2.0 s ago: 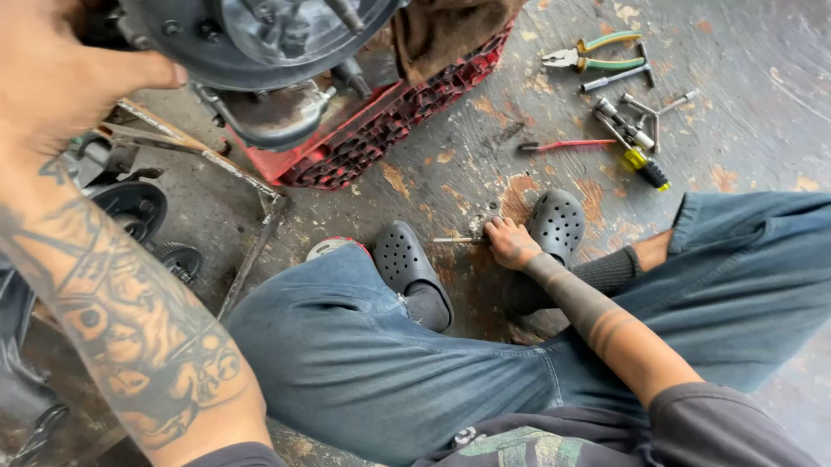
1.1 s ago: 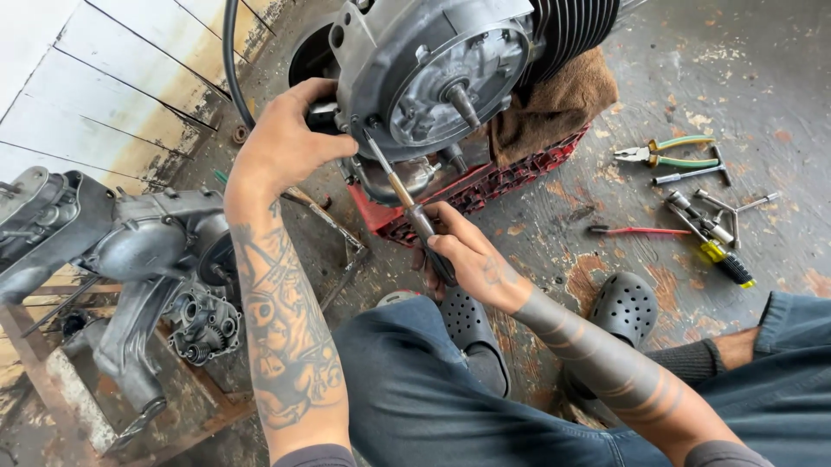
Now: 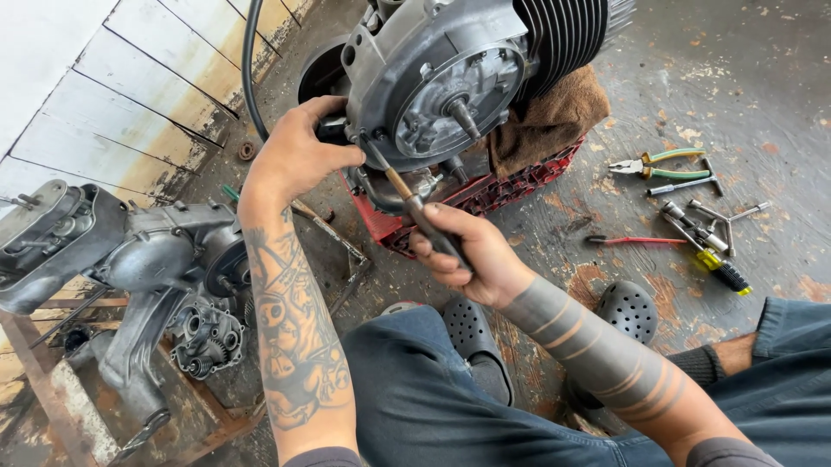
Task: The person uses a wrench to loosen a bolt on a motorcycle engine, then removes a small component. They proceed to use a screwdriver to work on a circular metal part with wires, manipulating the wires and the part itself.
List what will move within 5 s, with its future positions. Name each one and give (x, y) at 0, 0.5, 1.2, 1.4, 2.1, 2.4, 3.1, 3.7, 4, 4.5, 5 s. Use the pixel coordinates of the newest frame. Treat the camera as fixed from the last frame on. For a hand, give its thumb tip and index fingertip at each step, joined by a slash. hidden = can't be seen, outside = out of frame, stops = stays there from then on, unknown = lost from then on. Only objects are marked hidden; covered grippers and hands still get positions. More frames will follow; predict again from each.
dark-handled screwdriver: (413, 208) (411, 217) (404, 220) (403, 223) (406, 221) (405, 225) (411, 226) (408, 221) stops
right hand: (434, 207)/(420, 215) (424, 208)/(403, 234) (419, 195)/(389, 239) (412, 212)/(392, 238) (417, 203)/(385, 239) (409, 216)/(394, 241) (425, 217)/(397, 238) (423, 214)/(395, 235) (425, 210)/(400, 229) (428, 209)/(407, 229) (427, 210)/(408, 229)

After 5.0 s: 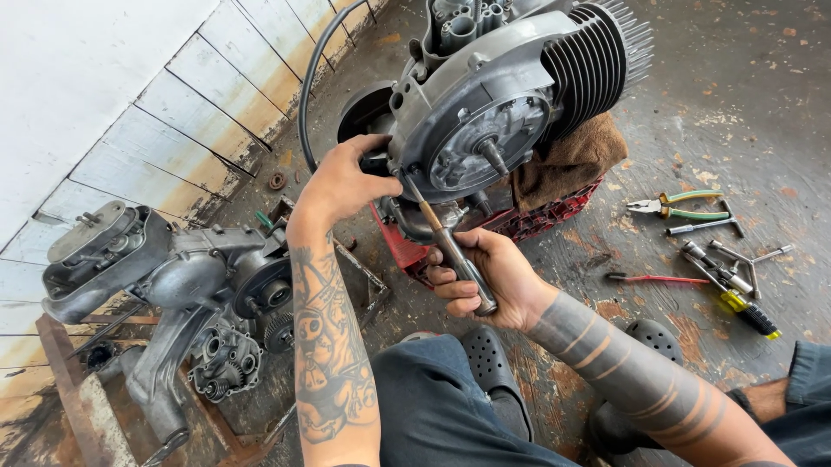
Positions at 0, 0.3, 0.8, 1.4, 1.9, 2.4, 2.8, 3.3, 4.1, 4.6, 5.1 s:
dark-handled screwdriver: (445, 243) (445, 242) (444, 242) (440, 248) (440, 249) (441, 250) (439, 249) (441, 248) (439, 252) (480, 282) (556, 329)
left hand: (405, 191)/(386, 148) (406, 191)/(388, 148) (404, 191)/(389, 149) (401, 193)/(390, 151) (395, 194)/(391, 148) (380, 177)/(392, 148) (381, 171)/(395, 146) (380, 169)/(393, 144) (377, 166)/(390, 140) (378, 175)/(389, 146) (363, 188)/(374, 155)
right hand: (460, 234)/(442, 252) (460, 235)/(441, 252) (452, 223)/(436, 253) (451, 228)/(419, 252) (449, 225)/(420, 254) (449, 225)/(421, 254) (444, 221)/(423, 253) (449, 215)/(417, 247) (440, 230)/(428, 260) (490, 277)/(490, 294) (568, 338)/(563, 340)

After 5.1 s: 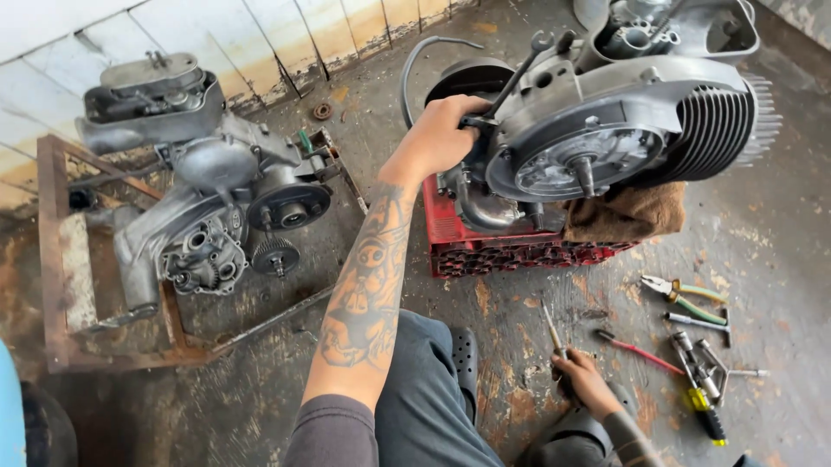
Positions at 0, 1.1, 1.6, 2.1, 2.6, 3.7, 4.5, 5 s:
dark-handled screwdriver: (558, 345) (515, 367) (515, 367) (608, 371) stops
open-end wrench: (515, 79) (493, 81) (457, 72) (531, 238) (620, 435) (625, 437) (641, 465) outside
ignition coil with black cable: (475, 126) (457, 139) (424, 142) (424, 221) (562, 341) (590, 341) (586, 349) (584, 354)
left hand: (467, 135)/(492, 108) (450, 141)/(469, 115) (421, 144)/(442, 113) (418, 229)/(453, 192) (585, 392)/(626, 368) (615, 382)/(628, 381) (589, 386)/(619, 395) (588, 393)/(622, 409)
right hand: (557, 358)/(551, 358) (531, 394)/(537, 378) (529, 387)/(534, 377) (527, 346)/(529, 334) (565, 348)/(552, 324) (628, 392)/(589, 333) (637, 429)/(608, 339) (643, 440)/(612, 346)

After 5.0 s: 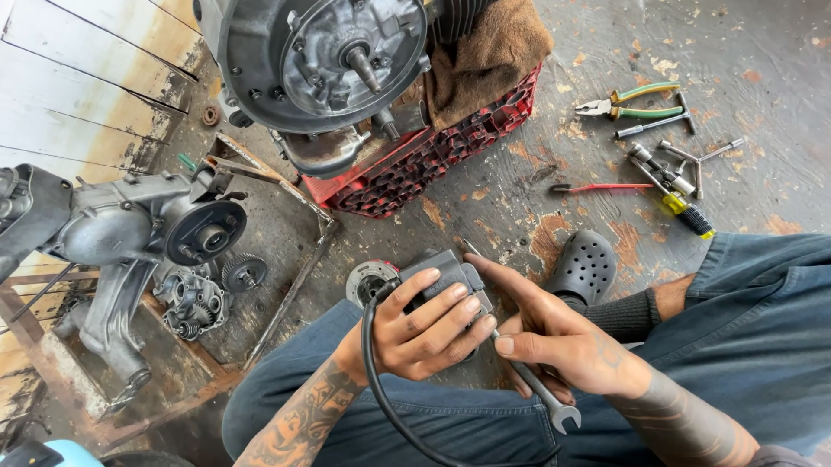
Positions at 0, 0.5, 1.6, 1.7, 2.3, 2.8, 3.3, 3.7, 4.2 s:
open-end wrench: (530, 377) (529, 388) (556, 347) (553, 352) (587, 333) (549, 263) (523, 215) stops
ignition coil with black cable: (439, 282) (438, 291) (453, 283) (449, 279) (411, 281) (411, 260) (431, 267) (451, 275) (454, 273)
left hand: (471, 313)/(492, 318) (475, 316)/(497, 325) (485, 315)/(504, 308) (483, 313)/(503, 304) (442, 270)/(456, 254) (420, 251)/(438, 235) (443, 260)/(457, 252) (458, 264)/(470, 263) (474, 274)/(480, 272)
right hand: (507, 344)/(467, 259) (506, 352)/(466, 266) (532, 332)/(492, 253) (530, 331)/(496, 253) (564, 329)/(512, 255) (534, 241)/(535, 221) (479, 231)/(450, 227) (472, 247)/(441, 240) (475, 241)/(449, 238)

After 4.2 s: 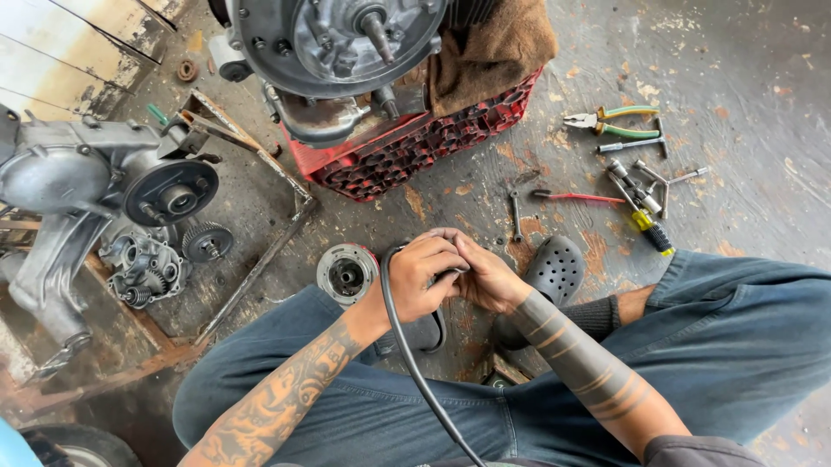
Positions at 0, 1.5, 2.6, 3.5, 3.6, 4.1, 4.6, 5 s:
ignition coil with black cable: (441, 266) (506, 255) (184, 423) (263, 335) (267, 337) (273, 341) (277, 334) (209, 381)
small mounting screw: hidden hidden hidden (532, 245) (536, 243) (517, 252) (523, 243) (485, 256)
left hand: (463, 269)/(470, 267) (437, 264)/(415, 279) (241, 384)/(228, 394) (270, 370)/(264, 372) (281, 372)/(278, 374) (301, 372)/(299, 366) (341, 385)/(343, 376) (286, 315)/(280, 306)
right hand: (464, 238)/(437, 232) (532, 238)/(513, 203) (562, 297)/(545, 277) (537, 254)/(525, 244) (543, 248)/(530, 238) (519, 253)/(516, 248) (527, 250)/(519, 242) (484, 262)/(477, 253)

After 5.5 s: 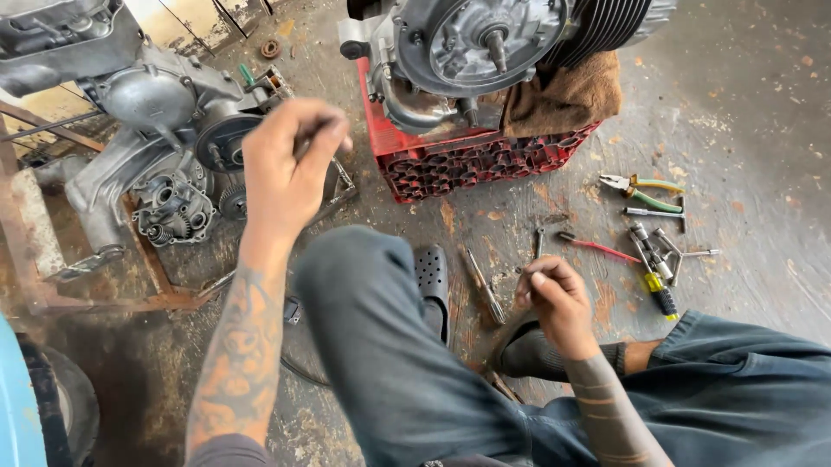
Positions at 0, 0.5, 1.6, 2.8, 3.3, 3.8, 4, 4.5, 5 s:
small mounting screw: (526, 271) (524, 250) hidden hidden hidden hidden hidden hidden hidden
small mounting screw: hidden hidden hidden hidden (427, 35) (549, 130) (654, 64) (700, 10) (723, 25)
left hand: (342, 120)/(348, 124) (349, 40)/(358, 29) (372, 13)/(410, 10) (387, 7)/(417, 17) (396, 7)/(419, 11) (372, 8)/outside outside outside (625, 48)/(622, 30)
right hand: (538, 277)/(531, 270) (534, 256)/(527, 251) (422, 51)/(422, 20) (421, 48)/(433, 25) (424, 46)/(437, 27) (537, 134)/(544, 126) (635, 80)/(649, 62) (710, 27)/(727, 2) (743, 36)/(742, 14)

